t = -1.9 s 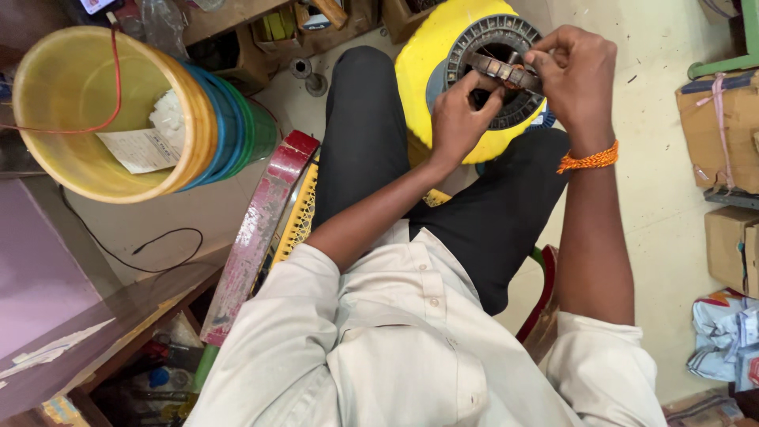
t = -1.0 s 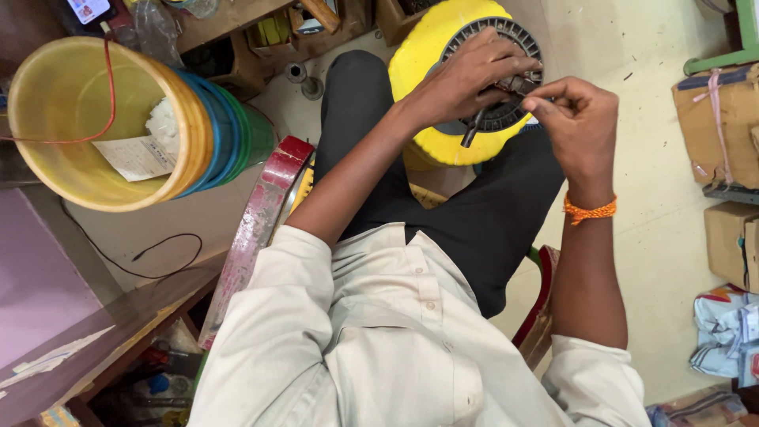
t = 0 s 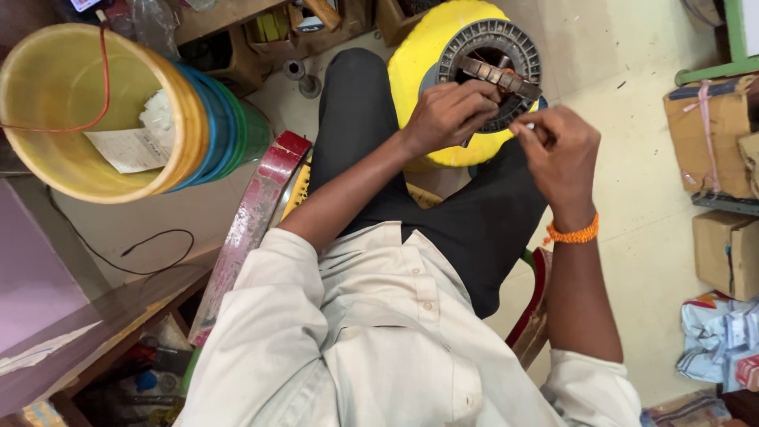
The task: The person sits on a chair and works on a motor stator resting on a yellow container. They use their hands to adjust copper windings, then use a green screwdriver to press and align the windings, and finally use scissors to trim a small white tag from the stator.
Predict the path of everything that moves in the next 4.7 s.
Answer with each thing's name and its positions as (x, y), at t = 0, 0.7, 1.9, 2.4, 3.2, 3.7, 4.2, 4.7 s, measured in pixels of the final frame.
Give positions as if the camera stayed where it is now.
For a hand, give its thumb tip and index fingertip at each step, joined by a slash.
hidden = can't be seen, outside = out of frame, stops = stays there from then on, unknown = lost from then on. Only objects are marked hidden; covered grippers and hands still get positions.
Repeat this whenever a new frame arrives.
metal motor stator with shaft and copper windings: (499, 78) (496, 75) (498, 86) (487, 75) (501, 80) (498, 82) (497, 85) (484, 78)
left hand: (492, 114)/(489, 106) (491, 94)/(485, 92) (491, 118)/(506, 111) (489, 113)/(484, 105) (495, 98)/(502, 77) (502, 100)/(533, 49) (487, 121)/(494, 112) (483, 102)/(476, 101)
right hand: (515, 124)/(522, 120) (528, 54)/(534, 53) (499, 138)/(501, 133) (515, 94)/(526, 94) (536, 70)/(543, 68) (520, 98)/(527, 99) (492, 154)/(497, 150) (515, 59)/(520, 57)

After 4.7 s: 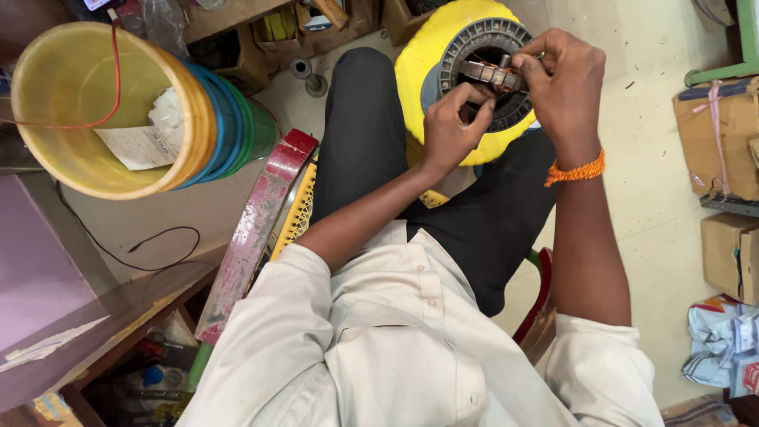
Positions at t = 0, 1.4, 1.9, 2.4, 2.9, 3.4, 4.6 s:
metal motor stator with shaft and copper windings: (492, 77) (502, 79) (491, 76) (501, 75) (510, 82) (504, 81) (496, 76)
left hand: (491, 101)/(484, 100) (501, 117)/(496, 110) (493, 99)/(485, 100) (499, 98)/(488, 93) (509, 98)/(543, 49) (505, 99)/(546, 47) (494, 94)/(484, 97)
right hand: (523, 58)/(529, 56) (515, 142)/(523, 141) (517, 59)/(525, 57) (525, 47)/(532, 44) (565, 75)/(566, 72) (521, 108)/(525, 101) (518, 51)/(524, 48)

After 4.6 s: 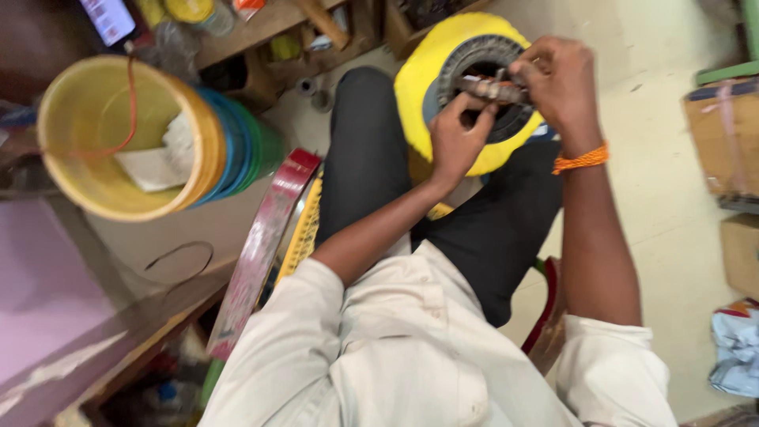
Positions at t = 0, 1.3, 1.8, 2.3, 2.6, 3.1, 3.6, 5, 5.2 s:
left hand: (491, 107)/(481, 111) (495, 113)/(524, 75) (494, 113)/(529, 77) (488, 129)/(490, 121) (495, 121)/(488, 117) (493, 113)/(485, 111) (502, 111)/(531, 53) (486, 129)/(482, 124) (488, 123)/(483, 119)
right hand: (512, 65)/(519, 62) (521, 120)/(524, 120) (500, 137)/(507, 136) (519, 147)/(529, 146) (512, 75)/(523, 76) (524, 67)/(528, 62) (540, 96)/(542, 98) (519, 140)/(528, 143) (520, 90)/(530, 97)

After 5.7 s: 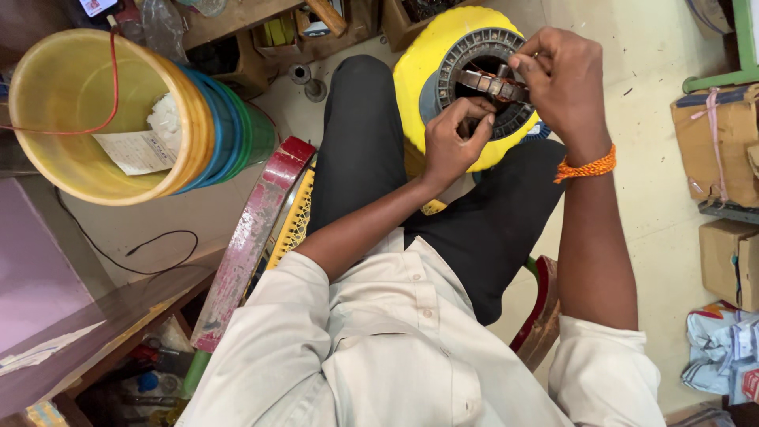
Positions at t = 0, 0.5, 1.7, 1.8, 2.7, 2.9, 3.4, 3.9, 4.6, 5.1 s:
left hand: (489, 119)/(485, 116) (498, 113)/(497, 102) (490, 126)/(492, 120) (491, 125)/(485, 118) (507, 111)/(544, 56) (503, 111)/(538, 46) (498, 116)/(522, 104) (494, 115)/(488, 113) (501, 106)/(494, 93) (505, 111)/(540, 49)
right hand: (520, 61)/(525, 61) (546, 69)/(554, 68) (508, 153)/(517, 151) (523, 131)/(532, 132) (556, 91)/(557, 89) (535, 108)/(539, 106) (486, 151)/(488, 148) (526, 76)/(538, 80) (541, 76)/(548, 73) (533, 106)/(535, 100)

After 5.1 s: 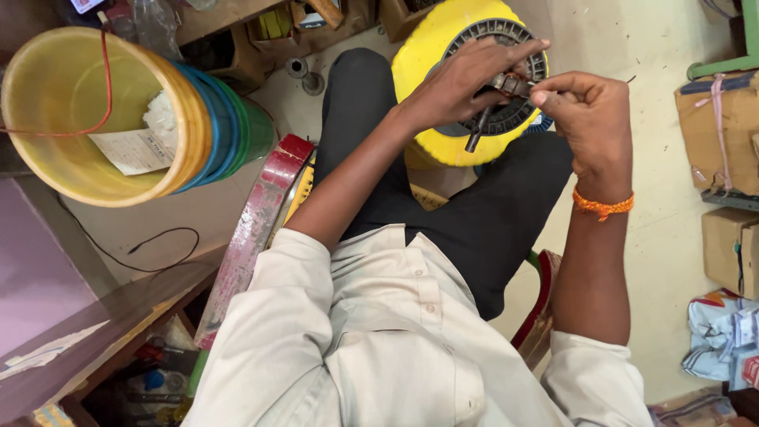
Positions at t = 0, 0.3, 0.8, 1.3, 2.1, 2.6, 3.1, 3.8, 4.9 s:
left hand: (507, 105)/(542, 41) (501, 101)/(531, 83) (494, 115)/(487, 110) (489, 108)/(483, 107) (509, 105)/(549, 40) (507, 106)/(544, 47) (508, 101)/(550, 39) (491, 115)/(486, 108) (507, 104)/(546, 35)
right hand: (535, 99)/(537, 94) (505, 124)/(511, 123) (540, 116)/(548, 115) (523, 54)/(528, 48) (548, 94)/(545, 91) (531, 97)/(534, 98) (507, 118)/(511, 114) (528, 109)/(539, 106) (536, 95)/(539, 93)

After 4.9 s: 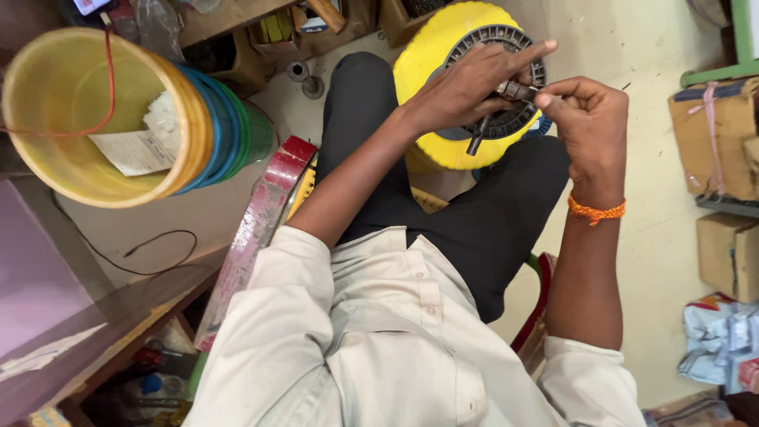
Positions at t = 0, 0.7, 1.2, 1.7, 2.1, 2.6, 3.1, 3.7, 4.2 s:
metal motor stator with shaft and copper windings: (505, 89) (505, 91) (493, 80) (503, 82) (507, 90) (508, 89) (503, 83) (502, 84) (508, 88)
left hand: (509, 107)/(549, 40) (499, 130)/(512, 122) (495, 111)/(494, 105) (499, 102)/(499, 104) (521, 109)/(557, 58) (512, 107)/(552, 42) (488, 124)/(497, 117) (497, 103)/(487, 104) (515, 107)/(550, 56)
right hand: (539, 98)/(541, 97) (493, 156)/(497, 154) (518, 81)/(530, 79) (529, 63)/(532, 55) (564, 92)/(563, 88) (514, 123)/(516, 119) (548, 145)/(554, 143) (535, 47)/(539, 45) (585, 90)/(585, 91)

